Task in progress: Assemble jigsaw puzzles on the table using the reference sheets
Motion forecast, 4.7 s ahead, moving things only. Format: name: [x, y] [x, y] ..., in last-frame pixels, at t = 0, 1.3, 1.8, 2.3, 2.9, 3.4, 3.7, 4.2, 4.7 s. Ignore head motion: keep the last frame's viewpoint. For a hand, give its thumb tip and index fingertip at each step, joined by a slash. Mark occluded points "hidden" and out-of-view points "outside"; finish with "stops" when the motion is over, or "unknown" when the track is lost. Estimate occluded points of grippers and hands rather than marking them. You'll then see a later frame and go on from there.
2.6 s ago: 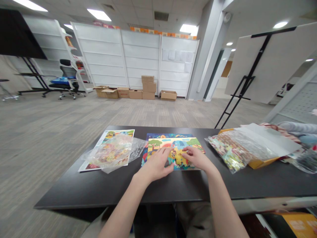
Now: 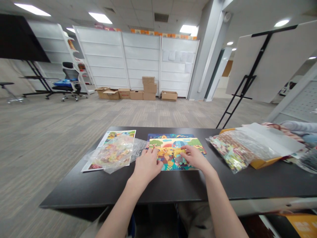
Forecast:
clear plastic bag of puzzle pieces: [117, 153] [108, 153] [107, 151] [111, 153] [119, 155] stops
jigsaw section with tree picture: [196, 144] [196, 144] [196, 144] [196, 144] [197, 145] [200, 149] [200, 148] [200, 148] [204, 142]
left hand: [157, 161]/[157, 155] [141, 152]/[141, 141] [131, 147]/[133, 144] [142, 145]/[143, 142] [173, 162]/[169, 155] [172, 172]/[170, 163] [172, 168]/[170, 163] stops
right hand: [181, 153]/[180, 150] [163, 148]/[168, 147] [136, 150]/[140, 150] [157, 146]/[155, 147] [198, 149]/[202, 147] [204, 151]/[209, 156] unknown

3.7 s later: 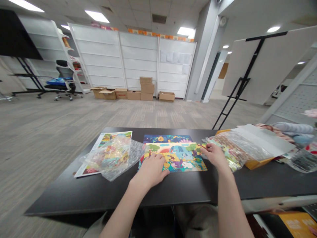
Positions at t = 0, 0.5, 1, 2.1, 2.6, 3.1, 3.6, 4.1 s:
yellow animal jigsaw puzzle: [173, 151] [172, 152] [169, 152] [167, 152] [167, 152] [166, 152] [160, 151] [160, 151]
jigsaw section with tree picture: [196, 150] [196, 149] [200, 143] [181, 176] stops
blue-green jigsaw section: hidden hidden hidden [186, 154] [186, 152] [186, 149] [183, 144] [180, 142]
left hand: [168, 170]/[166, 165] [168, 170]/[165, 164] [168, 171]/[165, 164] [175, 173]/[180, 166] [179, 176]/[176, 164] [177, 174]/[175, 163] [176, 161]/[173, 151] [173, 156]/[170, 153]

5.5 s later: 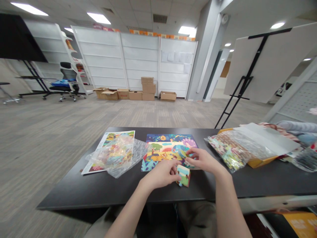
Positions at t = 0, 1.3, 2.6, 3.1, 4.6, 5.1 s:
clear plastic bag of puzzle pieces: [117, 155] [117, 155] [110, 153] [119, 156] stops
yellow animal jigsaw puzzle: [165, 151] [165, 151] [165, 151] [151, 153] [173, 157] [176, 157]
blue-green jigsaw section: [184, 155] [181, 171] hidden hidden hidden hidden
left hand: [180, 179]/[183, 167] [181, 189]/[184, 164] [131, 150]/[134, 152] [131, 140]/[130, 129] [172, 167]/[169, 160] [177, 162]/[179, 157]
right hand: [186, 159]/[186, 157] [185, 179]/[182, 169] [130, 154]/[131, 152] [155, 147]/[152, 150] [187, 156]/[188, 153] [186, 154]/[188, 152]

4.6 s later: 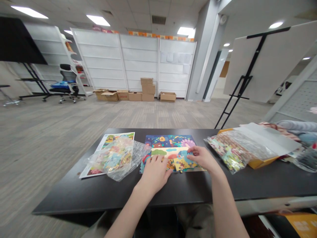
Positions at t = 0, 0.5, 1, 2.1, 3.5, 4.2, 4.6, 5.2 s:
yellow animal jigsaw puzzle: [172, 158] [175, 159] [172, 159] [169, 157] [170, 159] [165, 158] stops
left hand: [171, 169]/[168, 161] [176, 163]/[178, 159] [176, 159]/[174, 156] [172, 157]/[170, 152] [167, 162]/[167, 154] [166, 157]/[164, 147] [168, 154]/[163, 146] [166, 151]/[161, 145]
right hand: [187, 157]/[188, 154] [186, 156]/[187, 153] [178, 152]/[178, 153] [174, 148]/[175, 147] [186, 153]/[186, 149] [174, 150]/[173, 149] [175, 162]/[179, 152] [180, 151]/[183, 149]

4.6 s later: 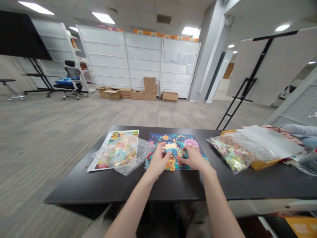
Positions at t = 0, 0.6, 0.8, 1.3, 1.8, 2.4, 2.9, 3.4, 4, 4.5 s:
yellow animal jigsaw puzzle: [171, 156] [171, 155] [170, 156] [167, 151] [166, 151] [167, 150] [174, 149] [163, 145] [167, 148] [171, 151]
left hand: [172, 152]/[167, 144] [170, 149]/[165, 144] [173, 154]/[169, 146] [169, 146]/[164, 138] [166, 147]/[161, 141] [166, 146]/[161, 140] [175, 152]/[171, 143] [165, 143]/[157, 136] [171, 151]/[165, 141] [174, 156]/[171, 141]
right hand: [178, 160]/[182, 151] [184, 149]/[187, 148] [189, 143]/[190, 142] [180, 144]/[177, 141] [169, 158]/[175, 152] [181, 145]/[185, 145] [181, 144]/[183, 143] [174, 164]/[179, 160] [188, 144]/[190, 145] [176, 149]/[178, 145]

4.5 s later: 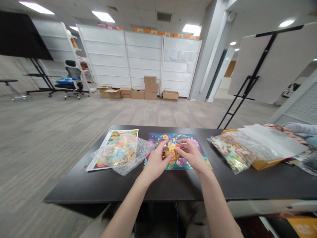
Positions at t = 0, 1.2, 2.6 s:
clear plastic bag of puzzle pieces: [123, 153] [106, 151] [126, 156]
green and orange jigsaw section: hidden [160, 153] [169, 149]
left hand: [174, 155]/[171, 140] [135, 140]/[138, 141] [166, 156]/[165, 150]
right hand: [175, 149]/[178, 145] [117, 151]/[116, 149] [172, 144]/[175, 143]

